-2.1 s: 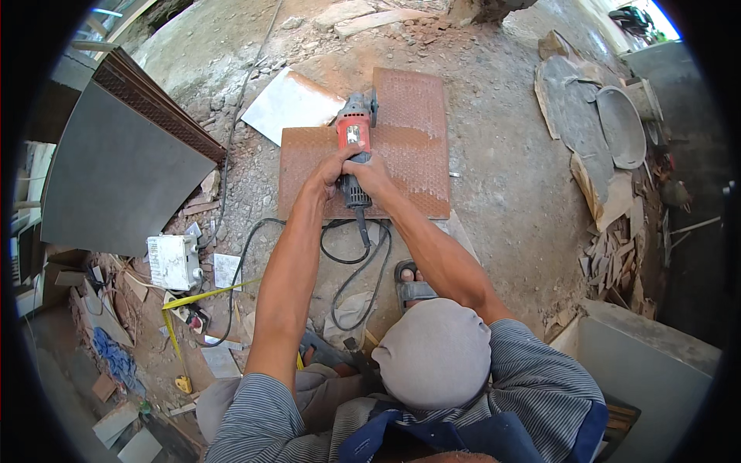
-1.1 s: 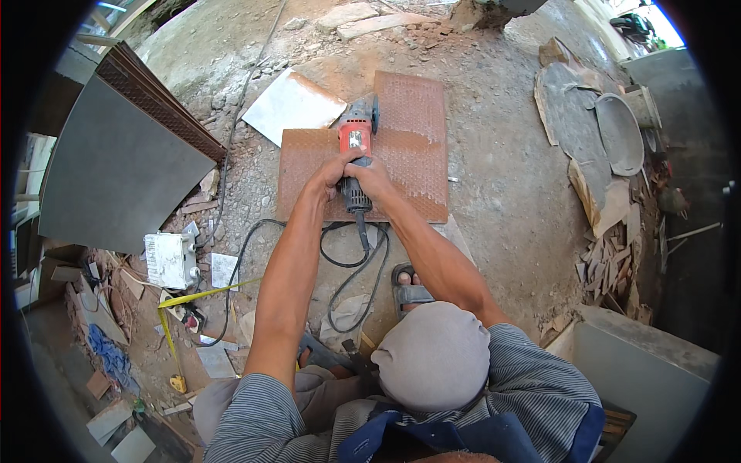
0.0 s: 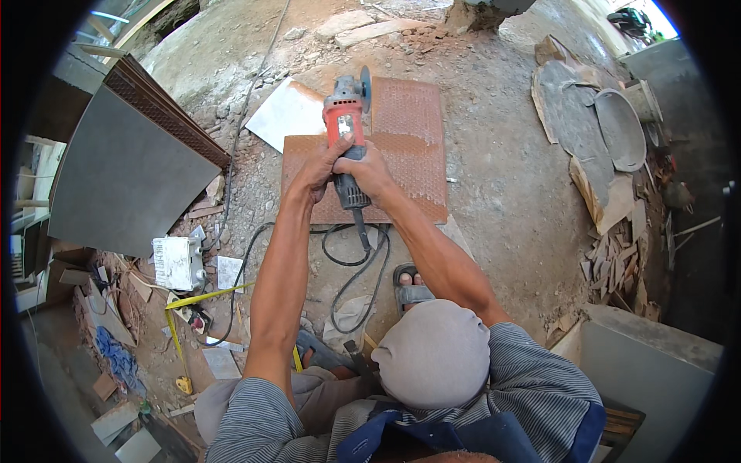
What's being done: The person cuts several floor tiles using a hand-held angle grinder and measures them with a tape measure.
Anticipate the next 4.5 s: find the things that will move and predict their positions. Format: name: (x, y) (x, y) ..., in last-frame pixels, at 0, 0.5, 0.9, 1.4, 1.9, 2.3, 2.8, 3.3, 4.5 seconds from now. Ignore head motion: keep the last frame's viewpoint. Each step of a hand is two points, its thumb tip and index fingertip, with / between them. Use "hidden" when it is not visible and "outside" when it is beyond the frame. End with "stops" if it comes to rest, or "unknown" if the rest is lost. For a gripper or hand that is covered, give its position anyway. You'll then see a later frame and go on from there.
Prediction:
red and black angle grinder: (345, 133) (445, 138) (466, 170) (450, 178) (503, 184) (499, 187) (499, 185) (499, 189) (535, 207)
L-shaped cut tile: (394, 162) (394, 162) (394, 162) (394, 162) (390, 162) (383, 162) (377, 166) (357, 182) (360, 152)
left hand: (351, 136)/(359, 144) (409, 171)/(412, 150) (445, 135)/(459, 144) (433, 155)/(448, 166) (282, 180)/(267, 177) (290, 187)/(279, 190) (290, 184)/(289, 193) (285, 179)/(282, 169) outside
right hand: (337, 164)/(344, 152) (446, 156)/(429, 154) (468, 198)/(448, 188) (453, 205)/(444, 195) (491, 207)/(513, 194) (488, 207)/(515, 192) (490, 206)/(514, 191) (492, 206)/(509, 195) (618, 339)/(613, 334)

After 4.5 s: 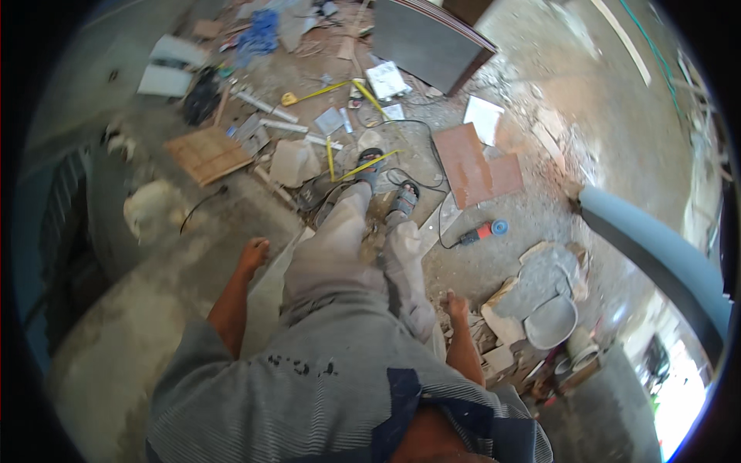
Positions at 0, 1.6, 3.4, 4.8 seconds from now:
small white rectangular tile: (164, 81) (164, 81) (162, 76) (482, 212)
left hand: (268, 240)/(267, 240) (231, 316)/(247, 320) unknown
right hand: (452, 289)/(451, 292) (394, 90)/(396, 92) (160, 64)/(162, 61) (478, 227)/(479, 227)

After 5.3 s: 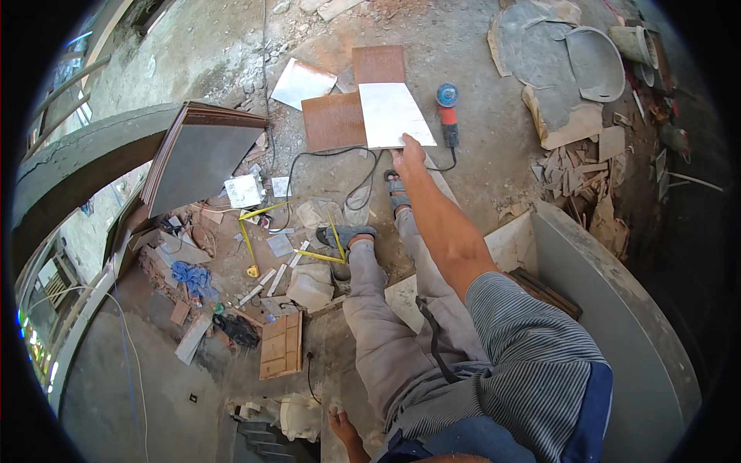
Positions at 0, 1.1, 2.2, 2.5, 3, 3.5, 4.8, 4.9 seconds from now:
L-shaped cut tile: (353, 110) (353, 110) (353, 110) (353, 110) (353, 110) (353, 110) (378, 96) (376, 96)
small white rectangular tile: (394, 116) (391, 118) (264, 290) (237, 294) (236, 299) (235, 294) (236, 279) (244, 285)
left hand: (342, 410)/(336, 407) (342, 394)/(338, 391) (294, 316)/(276, 304) (254, 310)/(245, 308) (248, 326)/(248, 323) (246, 305)/(243, 305) (235, 287)/(234, 287) (229, 268)/(226, 264)
right hand: (404, 133)/(406, 131) (402, 136)/(404, 133) (276, 297)/(275, 281) (235, 299)/(238, 287) (337, 144)/(335, 136) (338, 117)/(335, 108) (405, 121)/(416, 112) (403, 119)/(415, 107)

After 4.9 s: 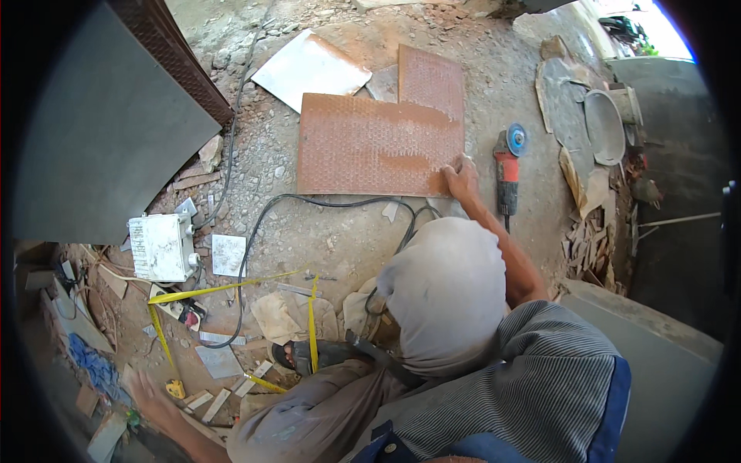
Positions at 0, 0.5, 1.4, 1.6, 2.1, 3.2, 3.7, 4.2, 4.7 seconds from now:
L-shaped cut tile: (405, 131) (401, 136) (458, 56) (488, 21) (388, 18) (401, 68) (396, 86) (346, 107) (381, 112)
left hand: (133, 386)/(130, 375) (298, 134)/(286, 139) (295, 91)/(293, 96) (366, 26)/(291, 20) (588, 101)/(446, 8) (342, 133)/(322, 104) (349, 180)/(339, 165) (326, 195)/(316, 182) (357, 201)/(358, 194)
right hand: (446, 168)/(461, 155) (458, 155)/(458, 152) (573, 105)/(557, 84) (633, 117)/(623, 108) (535, 165)/(543, 136) (506, 43)/(482, 36) (510, 10)/(479, 2) outside (438, 25)/(420, 29)

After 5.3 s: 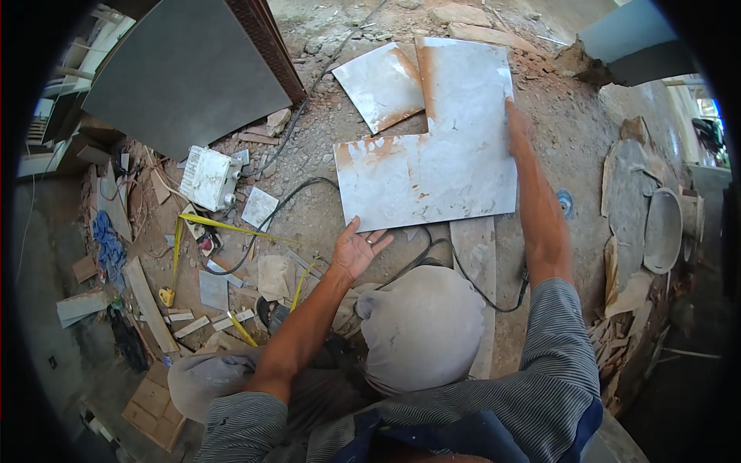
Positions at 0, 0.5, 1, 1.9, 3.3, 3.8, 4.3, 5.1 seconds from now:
L-shaped cut tile: (454, 156) (441, 136) (435, 129) (457, 127) (448, 105) stops
large grey square tile: (185, 79) (185, 79) (185, 79) (185, 79) (185, 79) (188, 72) (175, 93) (185, 104)
left hand: (359, 217)/(371, 213) (399, 230)/(401, 229) (423, 228)/(428, 233) (454, 218)/(463, 228) (131, 68)/(123, 56) (128, 59)/(120, 47) (111, 102)/(99, 89) (114, 163)/(116, 154)
right hand: (510, 99)/(509, 114) (451, 58)/(464, 66) (421, 56)/(431, 62) (477, 122)/(481, 111) (487, 219)/(500, 203) (481, 203)/(496, 185) (228, 55)/(250, 7) (233, 81)/(234, 69)

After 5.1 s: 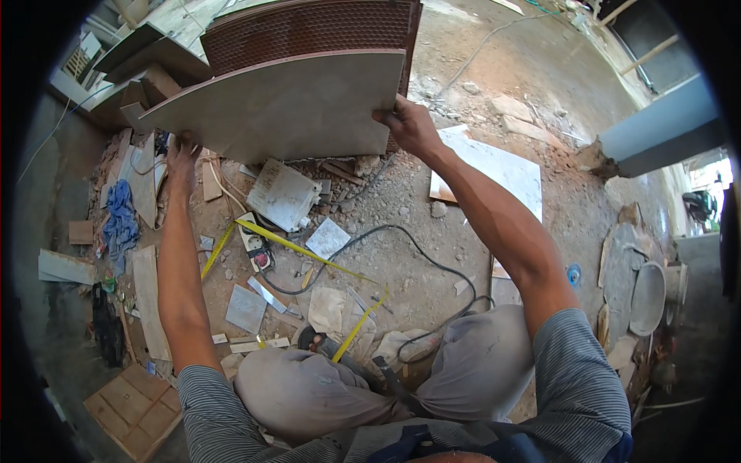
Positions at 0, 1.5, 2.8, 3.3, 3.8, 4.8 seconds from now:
L-shaped cut tile: (507, 183) (507, 183) (518, 180) (546, 174) (575, 125) (519, 92)
large grey square tile: (284, 110) (456, 275) (474, 275) (483, 271) (483, 267) (461, 270)
left hand: (184, 131)/(184, 124) (420, 217)/(409, 218) (448, 164)/(443, 169) (485, 135)/(483, 142) (479, 55)/(475, 60) (285, 8)/(296, 5)
right hand: (375, 114)/(374, 102) (533, 264)/(536, 260) (563, 292)/(553, 296) (570, 300)/(561, 304) (568, 292)/(559, 297) (543, 258)/(536, 268)

